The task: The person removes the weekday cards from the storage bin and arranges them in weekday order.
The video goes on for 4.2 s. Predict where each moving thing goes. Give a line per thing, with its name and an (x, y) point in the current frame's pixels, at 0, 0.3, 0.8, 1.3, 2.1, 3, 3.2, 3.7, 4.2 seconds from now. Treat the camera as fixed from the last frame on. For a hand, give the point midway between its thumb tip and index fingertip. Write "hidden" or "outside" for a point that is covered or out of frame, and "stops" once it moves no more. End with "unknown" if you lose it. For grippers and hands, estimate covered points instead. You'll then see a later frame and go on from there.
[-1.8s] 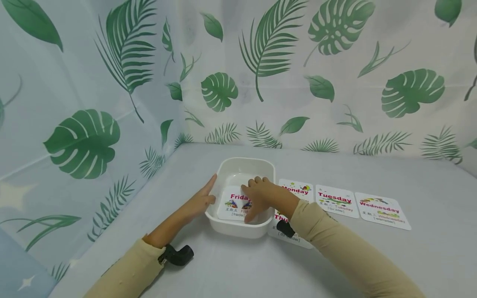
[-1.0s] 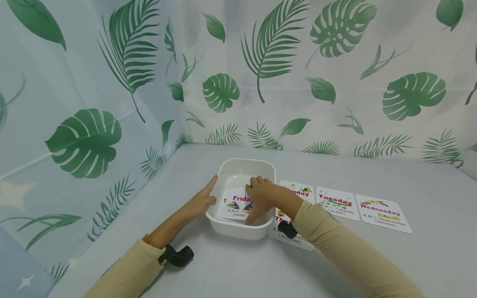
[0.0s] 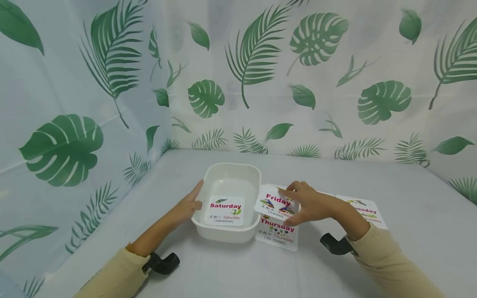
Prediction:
Friday flashcard: (277, 204) (302, 212) (323, 227) (323, 234) stops
right hand: (289, 206) (313, 217) (334, 232) (335, 240) (336, 243) (334, 243) (335, 242) (334, 241) (327, 229)

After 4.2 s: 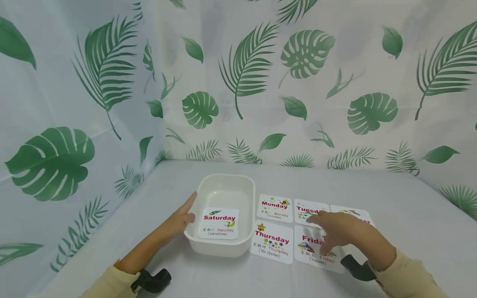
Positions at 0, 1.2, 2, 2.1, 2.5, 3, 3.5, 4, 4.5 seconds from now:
Saturday flashcard: (218, 223) (218, 223) (218, 223) (218, 223) (213, 224) (215, 225) (226, 209) (254, 213) (355, 243)
right hand: (321, 239) (228, 223) (228, 224) (227, 223) (224, 221) (225, 224) (235, 210) (265, 216) (362, 246)

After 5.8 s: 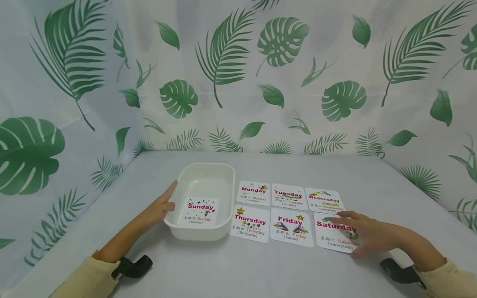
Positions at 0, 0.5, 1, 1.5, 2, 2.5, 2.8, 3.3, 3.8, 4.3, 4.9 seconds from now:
Sunday flashcard: (200, 212) (200, 212) (200, 212) (200, 212) (200, 212) (200, 212) (200, 212) (200, 212) (200, 212) (197, 207) (195, 204)
right hand: (347, 237) (347, 238) (346, 238) (346, 238) (346, 238) (342, 231) (299, 195) (212, 197) (209, 204) (208, 202) (206, 201)

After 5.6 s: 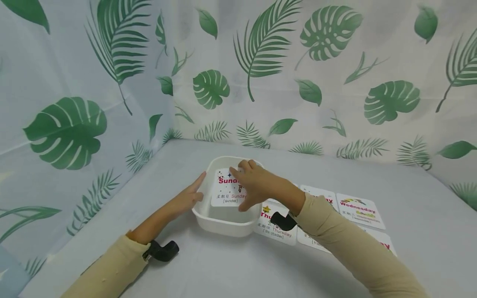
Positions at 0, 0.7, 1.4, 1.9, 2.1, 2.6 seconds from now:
Sunday flashcard: (231, 188) (305, 238) (324, 280) stops
right hand: (243, 189) (314, 239) (331, 289) (330, 293) (329, 293) (326, 289)

